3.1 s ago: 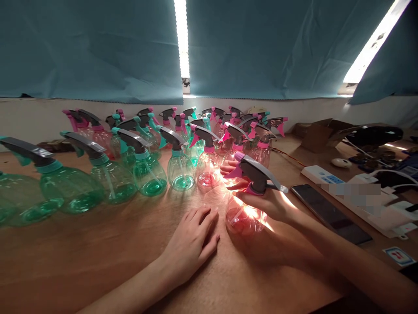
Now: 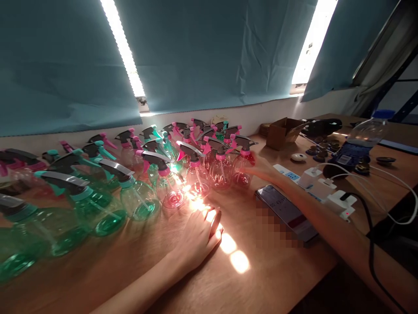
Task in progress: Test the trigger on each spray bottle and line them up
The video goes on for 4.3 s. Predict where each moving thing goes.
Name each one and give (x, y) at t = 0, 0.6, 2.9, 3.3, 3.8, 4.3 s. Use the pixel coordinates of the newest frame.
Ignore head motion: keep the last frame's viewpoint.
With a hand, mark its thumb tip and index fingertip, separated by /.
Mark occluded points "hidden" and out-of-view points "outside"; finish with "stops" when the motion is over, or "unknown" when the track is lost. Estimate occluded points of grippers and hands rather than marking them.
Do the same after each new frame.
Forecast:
green spray bottle: outside outside hidden outside (166, 253) (175, 245)
left hand: (218, 230)/(221, 216) (189, 250)/(195, 235) unknown
right hand: (238, 168)/(239, 157) (214, 201)/(220, 181) outside outside (146, 246)/(124, 227) (165, 235)/(146, 230)

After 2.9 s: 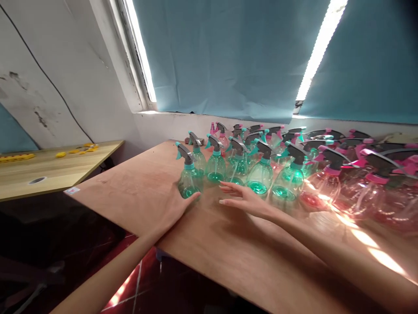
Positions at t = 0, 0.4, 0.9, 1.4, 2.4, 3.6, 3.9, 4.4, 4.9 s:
green spray bottle: hidden (277, 204) (380, 219) (417, 212) (409, 210) (404, 210) (406, 209) (413, 209) (400, 211)
right hand: (223, 202)/(219, 182) (262, 201)/(262, 168) (351, 202)/(340, 179) (380, 205)/(364, 191) (357, 202)/(350, 187) (359, 207)/(349, 180) (367, 208)/(357, 197) (383, 208)/(373, 195) (369, 206)/(347, 176)

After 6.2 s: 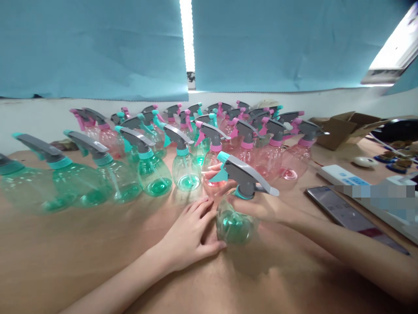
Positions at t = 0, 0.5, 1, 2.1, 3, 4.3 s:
green spray bottle: (238, 208) (238, 208) (240, 202) (241, 202) stops
left hand: (225, 247)/(221, 213) (224, 247)/(221, 214) (225, 248)/(221, 212) (222, 240)/(217, 207) stops
right hand: (229, 199)/(206, 171) (232, 202)/(208, 178) (236, 193)/(218, 186) (237, 192)/(218, 182) (236, 191)/(217, 176) (234, 190)/(227, 184)

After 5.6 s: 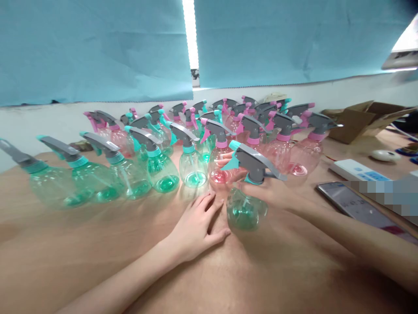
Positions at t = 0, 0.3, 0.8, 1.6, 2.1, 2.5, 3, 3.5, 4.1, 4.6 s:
green spray bottle: (248, 196) (248, 196) (248, 197) (248, 197) (247, 198) (247, 198) (218, 216) (44, 293) outside (5, 205)
green spray bottle: (53, 181) (53, 181) (53, 181) (53, 181) (53, 181) (53, 181) (53, 181) (53, 181) (53, 181) (52, 193)
right hand: (238, 184)/(231, 185) (238, 184)/(227, 180) (239, 184)/(224, 178) (237, 186)/(229, 177) (235, 186)/(225, 174) (233, 185)/(218, 175) (195, 207)/(181, 180) outside outside/(27, 195) (19, 205)/(42, 200)

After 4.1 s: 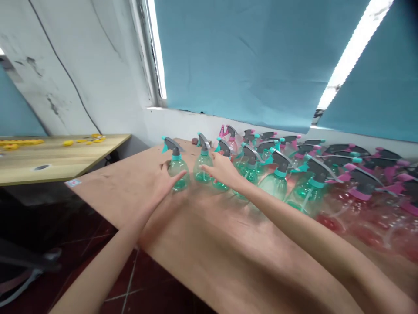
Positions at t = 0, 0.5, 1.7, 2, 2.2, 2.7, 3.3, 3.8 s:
green spray bottle: (177, 167) (182, 158) stops
green spray bottle: (204, 162) (203, 162) (204, 180) (237, 223) (271, 247) outside (416, 275) (415, 276)
left hand: (185, 171)/(173, 162) (188, 162)/(175, 154) (183, 163)/(171, 156) (223, 232)/(217, 200) (287, 293)/(268, 223) unknown
right hand: (202, 166)/(207, 159) (198, 162)/(201, 164) (200, 176)/(206, 168) (239, 228)/(236, 202) (282, 258)/(277, 233) (417, 273)/(404, 237) (400, 239)/(384, 225) (403, 236)/(397, 241)

